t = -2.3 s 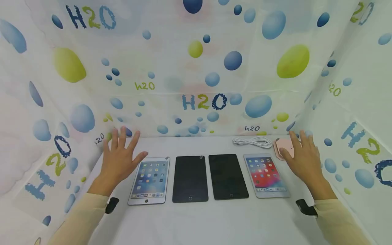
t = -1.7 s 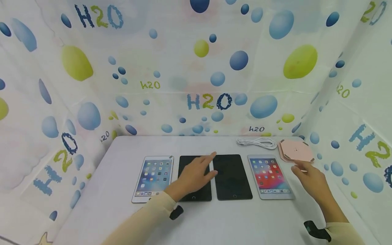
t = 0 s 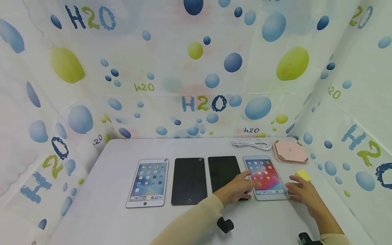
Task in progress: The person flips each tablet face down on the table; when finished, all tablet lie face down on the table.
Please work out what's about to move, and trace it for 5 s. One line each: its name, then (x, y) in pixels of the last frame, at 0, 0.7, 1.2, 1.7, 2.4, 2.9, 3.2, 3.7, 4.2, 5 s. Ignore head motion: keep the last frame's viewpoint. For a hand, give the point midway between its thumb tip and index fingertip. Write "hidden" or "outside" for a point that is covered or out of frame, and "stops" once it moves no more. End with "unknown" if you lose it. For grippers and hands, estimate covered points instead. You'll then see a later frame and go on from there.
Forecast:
gold tablet with white bezel and red wallpaper: (266, 177) (266, 177) (268, 175) (269, 175) (264, 172) (264, 171) (262, 170) (260, 170) (257, 170) (262, 170)
left hand: (251, 178) (256, 181) (257, 181) (258, 175) (267, 173) (266, 172) (266, 171) (261, 171) (254, 171) (248, 173)
right hand: (283, 180) (284, 178) (282, 176) (285, 173) (271, 177) (264, 175) (263, 177) (261, 177) (260, 180) (273, 181)

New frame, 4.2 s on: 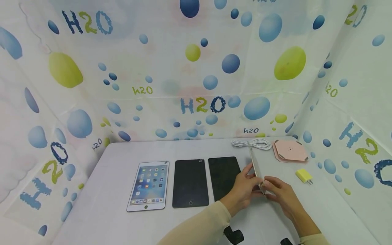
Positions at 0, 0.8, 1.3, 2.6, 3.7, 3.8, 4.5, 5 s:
gold tablet with white bezel and red wallpaper: (257, 170) (262, 170) (264, 172) (265, 176) stops
left hand: (254, 171) (248, 173) (248, 176) (250, 178) (252, 179) (252, 179) (252, 180) (217, 167)
right hand: (260, 179) (273, 180) (277, 179) (282, 178) (275, 179) stops

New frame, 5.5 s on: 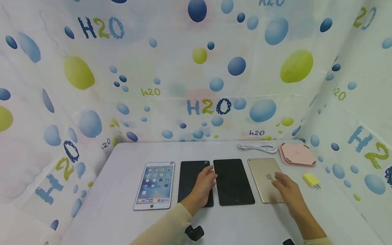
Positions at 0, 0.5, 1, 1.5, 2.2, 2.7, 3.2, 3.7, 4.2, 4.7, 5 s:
space gray tablet with black screen: (233, 182) (233, 182) (233, 182) (233, 181) (233, 178) (231, 176) (229, 174) (227, 175) (225, 175) (225, 173) (227, 171)
left hand: (210, 171) (214, 173) (214, 174) (214, 173) (217, 174) (221, 171) (224, 169) (224, 167) (222, 167) (217, 164) (215, 162)
right hand: (269, 176) (251, 180) (250, 183) (250, 184) (250, 180) (243, 177) (235, 177) (228, 177) (225, 179) (226, 185) (232, 184)

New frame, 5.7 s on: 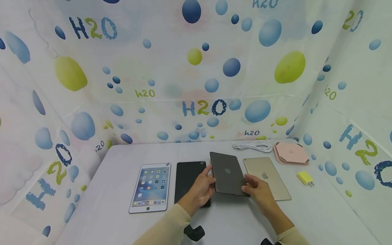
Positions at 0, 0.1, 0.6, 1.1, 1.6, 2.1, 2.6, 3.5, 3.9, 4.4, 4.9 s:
left hand: (208, 171) (209, 172) (211, 179) (212, 178) (213, 177) (212, 177) (213, 177) (213, 176) (190, 171) (172, 174) (170, 178)
right hand: (239, 182) (239, 182) (241, 181) (242, 181) (241, 182) (241, 182) (239, 180) (240, 180) (235, 176) (214, 181) (206, 183)

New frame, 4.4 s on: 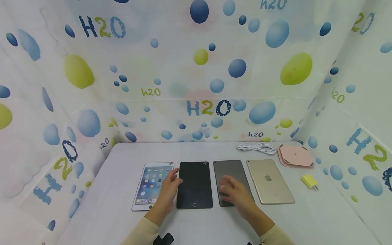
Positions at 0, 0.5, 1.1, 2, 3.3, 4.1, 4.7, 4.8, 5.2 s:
space gray tablet with black screen and corner sticker: (195, 184) (195, 184) (194, 184) (191, 178) (183, 177) (183, 175) (186, 174) (187, 174) (189, 178)
left hand: (175, 173) (174, 177) (176, 177) (187, 174) (179, 170) (173, 169) (169, 168) (169, 169) (170, 177)
right hand: (217, 181) (209, 183) (208, 181) (203, 174) (184, 191) (187, 189) (197, 189) (199, 189) (204, 188)

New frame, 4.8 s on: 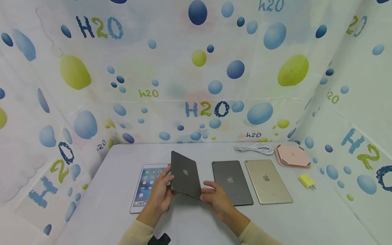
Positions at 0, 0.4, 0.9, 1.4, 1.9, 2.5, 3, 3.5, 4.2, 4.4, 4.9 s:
space gray tablet with black screen and corner sticker: (186, 176) (187, 179) (192, 183) stops
left hand: (168, 170) (169, 178) (169, 182) (172, 181) (173, 181) (174, 182) (168, 179) (127, 172) (129, 181) stops
right hand: (198, 190) (202, 189) (206, 187) (206, 186) (205, 186) (204, 186) (203, 184) (185, 180) (166, 186) (166, 187) (164, 190)

